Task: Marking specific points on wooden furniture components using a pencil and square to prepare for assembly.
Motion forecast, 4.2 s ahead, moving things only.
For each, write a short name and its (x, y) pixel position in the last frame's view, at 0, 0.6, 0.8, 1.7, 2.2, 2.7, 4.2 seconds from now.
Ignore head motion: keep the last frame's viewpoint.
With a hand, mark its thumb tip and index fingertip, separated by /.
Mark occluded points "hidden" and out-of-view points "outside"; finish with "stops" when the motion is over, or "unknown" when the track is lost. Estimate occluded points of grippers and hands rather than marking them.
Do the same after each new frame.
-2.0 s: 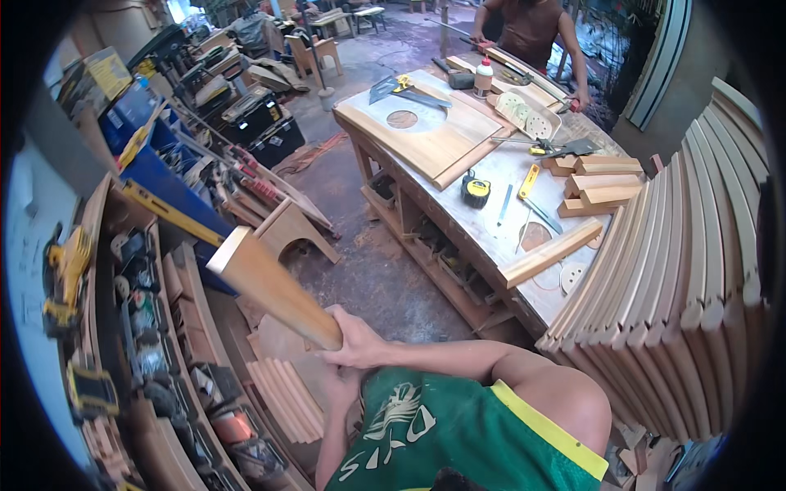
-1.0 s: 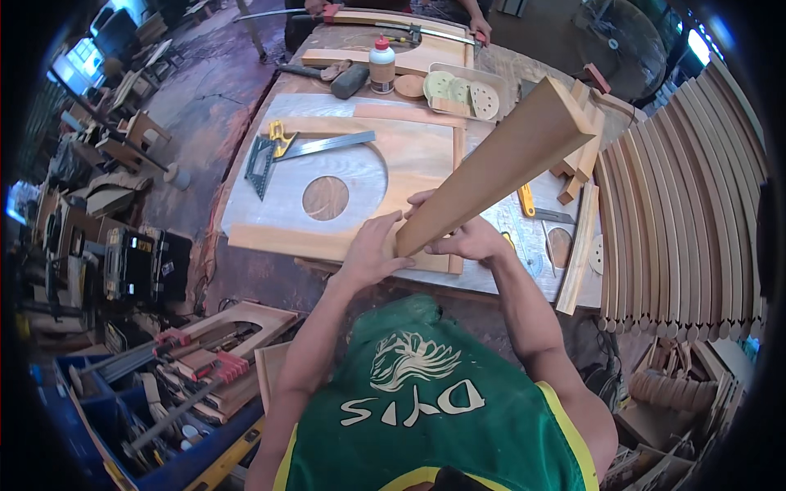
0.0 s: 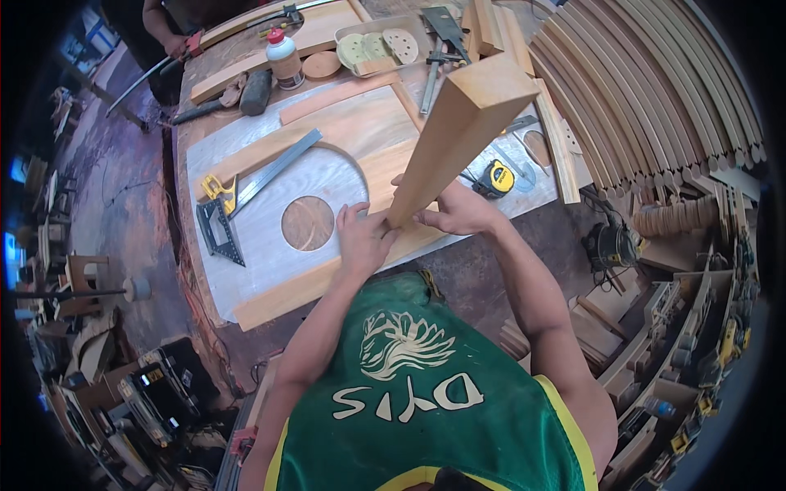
curved wooden rail: (445, 145) (448, 146) (444, 145) (432, 152) (380, 137) (414, 142) (384, 135)
left hand: (398, 230)/(393, 211) (393, 231)/(391, 210) (389, 232)/(388, 211) (386, 234)/(378, 212) (385, 231)/(377, 213) (384, 235)/(365, 201) (384, 232)/(373, 214)
right hand: (418, 216)/(399, 186) (419, 217)/(409, 201) (419, 222)/(410, 200) (422, 222)/(409, 193) (416, 220)/(413, 207) (417, 224)/(410, 194) (417, 224)/(406, 200)

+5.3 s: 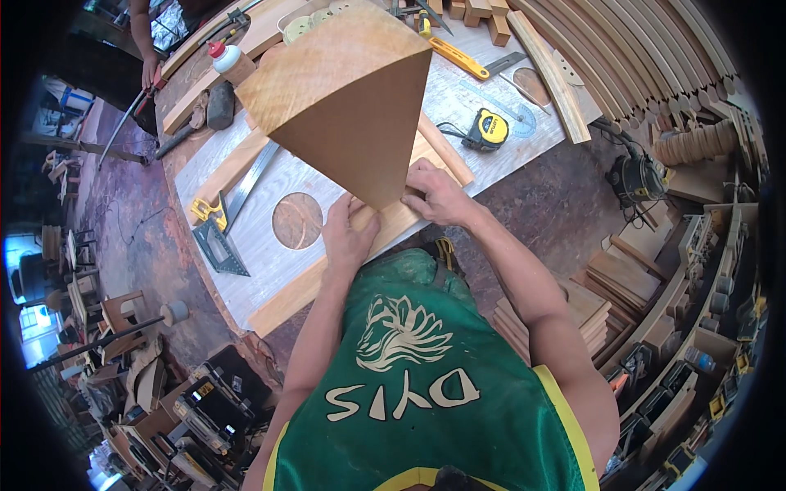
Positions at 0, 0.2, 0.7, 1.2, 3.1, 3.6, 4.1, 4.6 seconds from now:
curved wooden rail: (356, 113) (349, 112) (325, 123) (330, 121) (357, 156) (357, 156) (363, 161) (354, 173)
wooden pencil: (526, 95) (526, 95) (526, 95) (526, 95) (526, 95) (526, 95) (500, 53) (406, 102)
left hand: (377, 214)/(354, 189) (377, 212)/(359, 189) (375, 211)/(363, 194) (375, 212)/(365, 194) (318, 277)/(252, 272) (525, 300)/(326, 247) (529, 227)/(245, 143) (530, 164)/(239, 148)

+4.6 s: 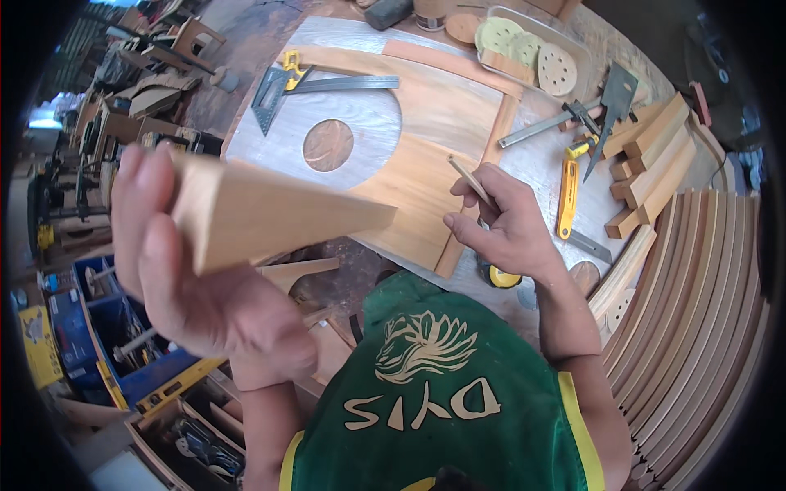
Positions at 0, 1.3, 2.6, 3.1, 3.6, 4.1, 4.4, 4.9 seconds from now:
curved wooden rail: (282, 215) (315, 202) (286, 336) (267, 328) (315, 199) (364, 136) (290, 221) (260, 290)
wooden pencil: (472, 183) (490, 185) (474, 162) (428, 177) (427, 166) (436, 167) (423, 174) (415, 193)
left hand: (332, 364)/(126, 229) (403, 220)/(374, 202) (394, 235)/(366, 210) (394, 230)/(370, 215) (404, 227)/(378, 210) (404, 219)/(365, 197) (401, 219)/(375, 206) (400, 219)/(381, 208)
right hand: (458, 217)/(464, 194) (456, 205)/(460, 189) (473, 146)/(451, 167) (417, 176)/(415, 181) (421, 157)/(418, 166) (415, 165)/(415, 172) (409, 176)/(407, 179) (403, 197)/(399, 193)

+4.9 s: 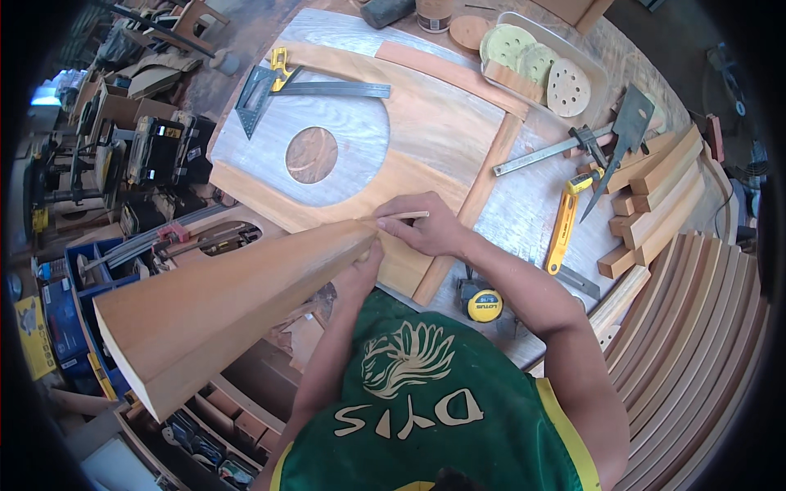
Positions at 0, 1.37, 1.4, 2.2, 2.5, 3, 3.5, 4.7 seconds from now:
wooden pencil: (395, 216) (394, 218) (391, 218) (388, 218) (413, 225) (399, 222) (394, 220) (400, 227)
right hand: (382, 221)/(378, 215) (383, 222)/(380, 217) (380, 222)/(376, 217) (377, 224)/(375, 218) (399, 231)/(397, 225) (385, 228)/(383, 220) (380, 226)/(378, 216) (387, 235)/(386, 225)

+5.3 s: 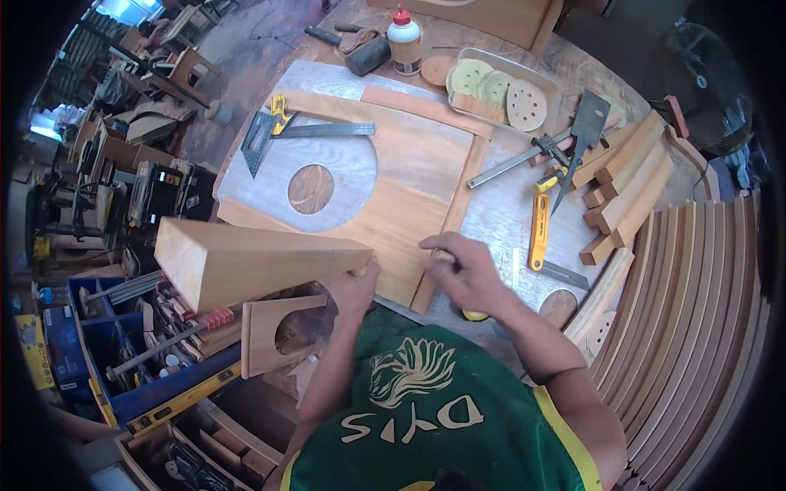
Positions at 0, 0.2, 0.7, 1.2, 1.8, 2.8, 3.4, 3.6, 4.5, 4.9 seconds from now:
curved wooden rail: (264, 260) (288, 236) (569, 180) (548, 340) (559, 309) stops
wooden pencil: (442, 255) (388, 259) hidden hidden hidden (487, 322) (412, 285) (417, 275) stops
left hand: (376, 259)/(351, 245) (369, 255)/(341, 241) (378, 280)/(338, 245) (347, 272)/(343, 215) (342, 271)/(338, 221) (344, 275)/(336, 222) (353, 279)/(344, 226) stops
right hand: (422, 259)/(423, 244) (355, 274)/(369, 228) (473, 240)/(487, 224) (553, 336)/(548, 337) (563, 303)/(563, 310) (453, 300)/(461, 297) (387, 263)/(393, 262) stops

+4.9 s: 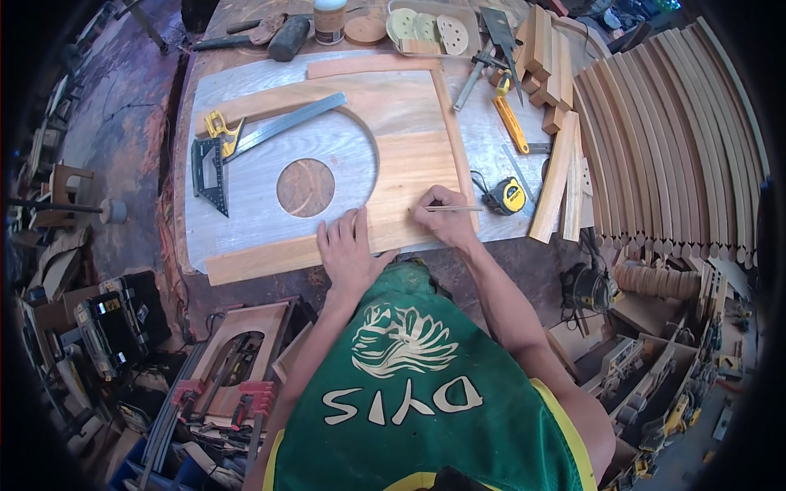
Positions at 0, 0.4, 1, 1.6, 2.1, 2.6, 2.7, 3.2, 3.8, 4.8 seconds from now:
wooden pencil: (447, 209) (440, 212) (435, 209) (448, 203) (564, 173) (553, 184) (567, 171) hidden hidden (404, 25)
curved wooden rail: (565, 71) (565, 71) (565, 71) (565, 71) (565, 71) (565, 71) (565, 71) (567, 69) (603, 107) (387, 3)
left hand: (394, 247)/(362, 205) (393, 249)/(362, 205) (394, 249)/(362, 205) (392, 249)/(360, 205) (381, 252)/(352, 209) (367, 268)/(340, 222) (367, 268)/(340, 221) (366, 271)/(323, 236) (388, 174)/(379, 139) (373, 89)/(370, 68)
right hand: (416, 206)/(424, 208) (406, 209)/(414, 213) (402, 210)/(411, 212) (409, 206)/(416, 208) (557, 176)/(560, 173) (540, 186)/(560, 195) (549, 167)/(566, 177) (540, 92)/(559, 100) (589, 202)/(560, 164) (383, 40)/(391, 7)

